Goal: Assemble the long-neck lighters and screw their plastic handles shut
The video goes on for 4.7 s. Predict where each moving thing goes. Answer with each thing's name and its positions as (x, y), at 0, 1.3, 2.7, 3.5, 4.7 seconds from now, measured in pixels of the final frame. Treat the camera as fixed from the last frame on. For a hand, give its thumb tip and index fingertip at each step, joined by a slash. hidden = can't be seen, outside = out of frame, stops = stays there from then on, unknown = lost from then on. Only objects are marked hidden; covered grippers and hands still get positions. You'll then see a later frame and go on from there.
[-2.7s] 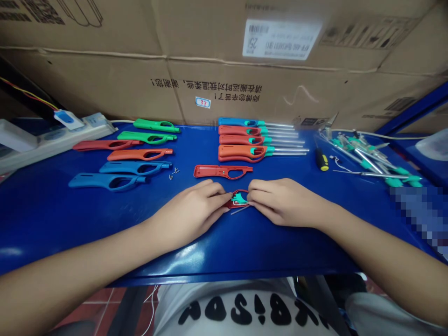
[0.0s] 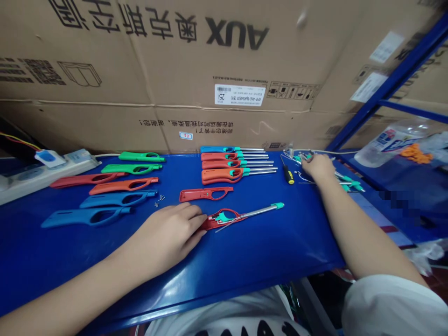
clear lighter gas tank: hidden (306, 155) (210, 209) (204, 211) (206, 216)
left hand: (204, 227)/(207, 224) (203, 226)/(210, 215) (214, 215)/(213, 213) (214, 215)/(216, 210) (217, 220)/(218, 214)
right hand: (300, 158)/(304, 156) (297, 156)/(298, 158) (225, 230)/(220, 226) (228, 212)/(225, 212) (225, 212)/(227, 215)

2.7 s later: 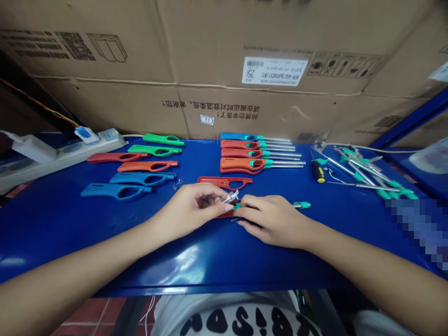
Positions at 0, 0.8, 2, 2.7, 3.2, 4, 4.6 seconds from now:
right hand: (242, 222)/(236, 217) (247, 204)/(243, 204) (243, 204)/(244, 207) (243, 204)/(243, 207) (242, 203)/(243, 207) (239, 202)/(242, 208) (240, 199)/(244, 203)

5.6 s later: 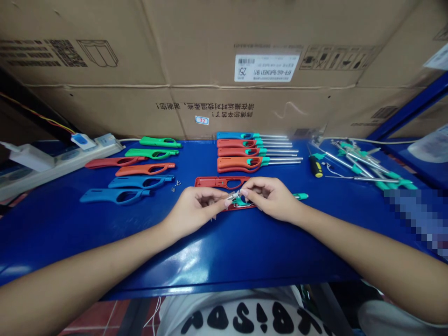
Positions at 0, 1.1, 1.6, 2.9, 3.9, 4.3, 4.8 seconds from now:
red handle cover half: (221, 182) (221, 182) (221, 182) (221, 182) (228, 182) (227, 183) (233, 181)
clear lighter gas tank: (230, 198) (220, 200) (220, 202) (221, 205) stops
left hand: (233, 203)/(233, 202) (225, 204)/(227, 201) (223, 206)/(227, 202) (219, 204)/(223, 205) (219, 205)/(224, 204) (223, 213)/(232, 203) (223, 209)/(232, 203)
right hand: (240, 193)/(242, 197) (247, 182)/(246, 189) (246, 188)/(240, 188) (245, 210)/(227, 205) (252, 187)/(243, 188) (246, 215)/(231, 200) (252, 188)/(250, 189)

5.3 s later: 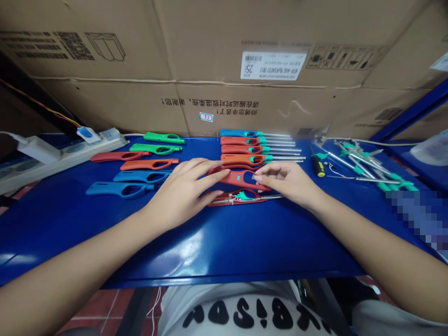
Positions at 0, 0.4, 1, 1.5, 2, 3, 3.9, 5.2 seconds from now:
red handle cover half: (238, 179) (236, 191) (235, 196) stops
left hand: (219, 189)/(230, 173) (221, 202)/(228, 191) (220, 206)/(229, 196) (221, 205)/(229, 197) (221, 206)/(229, 198) (223, 206)/(228, 198) (221, 206)/(226, 195) (228, 210)/(229, 199)
right hand: (254, 179)/(255, 176) (249, 197)/(242, 182) (248, 203)/(244, 192) (249, 203)/(244, 192) (248, 205)/(245, 194) (255, 204)/(262, 198) (258, 202)/(264, 198) (256, 207)/(263, 201)

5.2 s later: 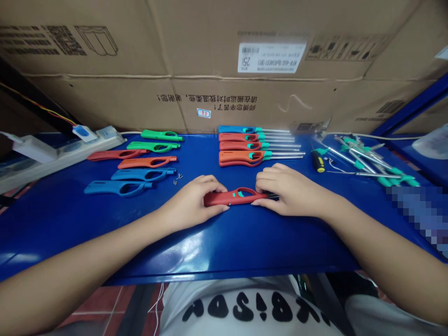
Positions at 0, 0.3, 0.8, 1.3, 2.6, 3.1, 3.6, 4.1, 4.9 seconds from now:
red handle cover half: (232, 196) (232, 192) (230, 192) (218, 179) stops
left hand: (227, 207)/(228, 196) (229, 206)/(227, 196) (230, 200)/(232, 192) (218, 178)/(221, 175) (228, 204)/(241, 198) stops
right hand: (254, 203)/(262, 197) (255, 194)/(261, 194) (252, 196)/(256, 191) (251, 200)/(247, 197) (252, 200)/(248, 199) (247, 197)/(247, 196) (248, 195)/(247, 196) (249, 196)/(246, 197) (250, 198)/(247, 200)

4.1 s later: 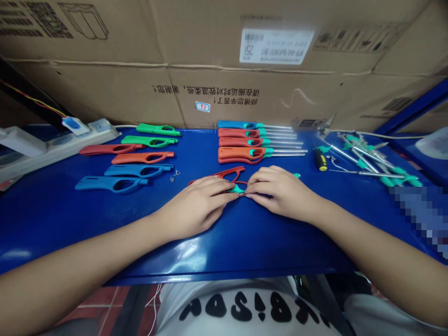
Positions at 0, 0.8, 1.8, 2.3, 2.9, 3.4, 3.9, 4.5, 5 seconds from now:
red handle cover half: (219, 175) (219, 175) (219, 175) (219, 175) (219, 175) (219, 175) (218, 178) (230, 188) (230, 194)
left hand: (226, 204)/(243, 196) (227, 206)/(243, 198) (224, 201)/(235, 198) (225, 203)/(237, 199) (226, 204)/(237, 198) (206, 178)/(207, 170) (201, 181)/(200, 178) (226, 202)/(225, 188) (222, 204)/(226, 192)
right hand: (248, 195)/(246, 196) (250, 197)/(246, 199) (248, 200)/(241, 199) (246, 201)/(239, 201) (246, 204)/(240, 203) (252, 193)/(244, 188) (257, 192)/(260, 193) (244, 200)/(234, 175) (243, 205)/(234, 187)

